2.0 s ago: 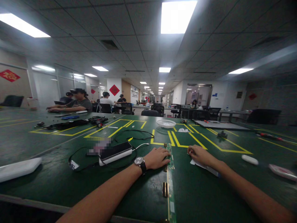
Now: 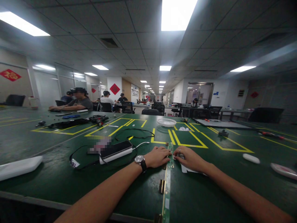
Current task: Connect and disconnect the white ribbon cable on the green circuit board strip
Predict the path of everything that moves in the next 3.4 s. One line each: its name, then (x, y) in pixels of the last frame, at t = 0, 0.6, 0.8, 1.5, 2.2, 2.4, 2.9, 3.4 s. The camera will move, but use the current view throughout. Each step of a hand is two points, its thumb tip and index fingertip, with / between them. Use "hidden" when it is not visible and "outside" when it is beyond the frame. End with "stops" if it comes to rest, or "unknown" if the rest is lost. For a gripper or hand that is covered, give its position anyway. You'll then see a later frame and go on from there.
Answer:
green circuit board strip: (168, 178) (170, 155) (178, 150) (179, 149) (172, 177) stops
white ribbon cable: (189, 170) (196, 162) (202, 161) (203, 162) (202, 162) (202, 162) (193, 174) (189, 173)
left hand: (170, 160)/(174, 156) (166, 151)/(168, 149) (167, 153)/(169, 151) (168, 156)/(170, 152) (169, 158)/(172, 154) (171, 160)/(172, 155) stops
right hand: (176, 157)/(174, 157) (187, 149)/(183, 149) (196, 148)/(194, 147) (194, 146)/(191, 145) (185, 151)/(180, 150) (196, 152)/(195, 151) (178, 160)/(176, 156) (177, 160)/(174, 157)

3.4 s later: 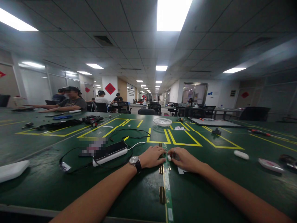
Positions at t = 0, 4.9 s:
green circuit board strip: (167, 177) (165, 161)
white ribbon cable: (183, 171) (196, 159)
pinkish smartphone: (93, 149) (83, 146)
left hand: (166, 161)/(167, 154) (86, 151)/(87, 138)

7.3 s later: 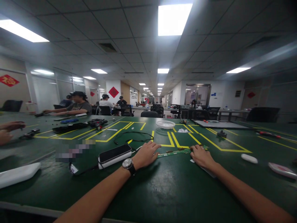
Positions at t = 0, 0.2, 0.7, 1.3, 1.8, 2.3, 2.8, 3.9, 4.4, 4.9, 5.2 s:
green circuit board strip: (176, 152) (177, 153) (166, 172) (168, 182) (168, 182) (168, 183) (168, 180) (168, 161) (179, 151) (171, 157) (170, 180)
white ribbon cable: (200, 167) (200, 167) (200, 167) (199, 171) (186, 175) (181, 174) (184, 174) (190, 167) (201, 165) stops
left hand: (158, 154)/(162, 148) (159, 154)/(162, 148) (164, 158)/(168, 154) (169, 168)/(172, 163) (169, 168)/(172, 162) (168, 168)/(173, 163) (168, 167)/(172, 162) (163, 156)/(166, 150) (163, 160)/(167, 153) (162, 155)/(166, 151) (167, 165)/(172, 159)
right hand: (192, 151)/(191, 150) (193, 148)/(190, 148) (178, 161)/(171, 158) (188, 157)/(183, 148) (176, 162)/(171, 153) (176, 161)/(173, 158) (176, 161)/(175, 160) (184, 154)/(178, 154) (190, 151)/(190, 150) (183, 152)/(182, 153) (176, 164)/(171, 162)

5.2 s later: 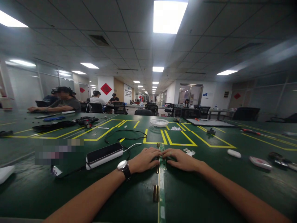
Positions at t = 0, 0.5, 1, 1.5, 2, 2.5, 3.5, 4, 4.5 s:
green circuit board strip: (161, 177) (162, 181) (163, 180) (162, 180) (162, 181) (160, 182) (159, 158) (168, 149) (163, 155)
white ribbon cable: (190, 154) (193, 165) (186, 160) (187, 170) (177, 174) (178, 173) (185, 163) (189, 163) (190, 164)
left hand: (159, 162)/(164, 156) (159, 165)/(163, 159) (159, 165)/(162, 160) (159, 165)/(162, 160) (159, 165)/(162, 159) (159, 165)/(163, 159) (154, 155)/(157, 151) (155, 157)/(158, 153) (155, 154)/(157, 151)
right hand: (168, 161)/(163, 159) (181, 154)/(177, 151) (188, 158)/(179, 153) (177, 160)/(177, 157) (167, 160)/(168, 158) (167, 160)/(167, 159) (179, 150)/(173, 149) (184, 149)/(181, 147) (179, 150)/(174, 149)

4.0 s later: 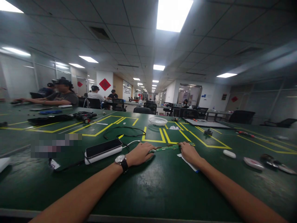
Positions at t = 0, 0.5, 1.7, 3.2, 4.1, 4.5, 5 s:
green circuit board strip: (167, 147) (162, 153) (161, 176) (163, 152) (164, 150) (159, 175) (158, 175)
white ribbon cable: (187, 162) (187, 162) (179, 170) (185, 161) (189, 162) (188, 163) (186, 164)
left hand: (154, 154)/(157, 151) (154, 151)/(156, 149) (159, 162)/(162, 157) (153, 151)/(155, 148) (154, 153)/(156, 150) (158, 159)/(162, 156) (158, 160)/(161, 157)
right hand: (182, 147)/(179, 146) (177, 149)/(172, 148) (168, 157)/(165, 152) (177, 147)/(174, 146) (177, 147)/(174, 146) (171, 153)/(163, 152) (177, 152)/(174, 150)

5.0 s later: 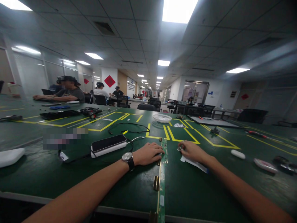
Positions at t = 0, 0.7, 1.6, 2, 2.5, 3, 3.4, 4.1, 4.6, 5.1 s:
green circuit board strip: (162, 172) (162, 173) (161, 172) (161, 171) (171, 146) (172, 146) (161, 158) (164, 172) stops
white ribbon cable: (191, 163) (182, 167) (183, 166) (183, 165) (190, 158) (191, 160) (200, 167) (194, 163) (194, 164) (183, 168)
left hand: (163, 157)/(166, 155) (162, 158)/(166, 154) (161, 158)/(167, 154) (160, 152)/(166, 150) (159, 149)/(162, 147) (159, 151)/(163, 149) (158, 148)/(161, 147) (162, 158)/(165, 153) stops
right hand: (182, 150)/(179, 149) (171, 154)/(168, 150) (170, 155)/(167, 151) (172, 151)/(164, 149) (186, 145)/(182, 144) (185, 145)/(182, 145) (175, 150)/(170, 146) (183, 150)/(180, 147) (180, 152)/(176, 147) (170, 155)/(169, 152)

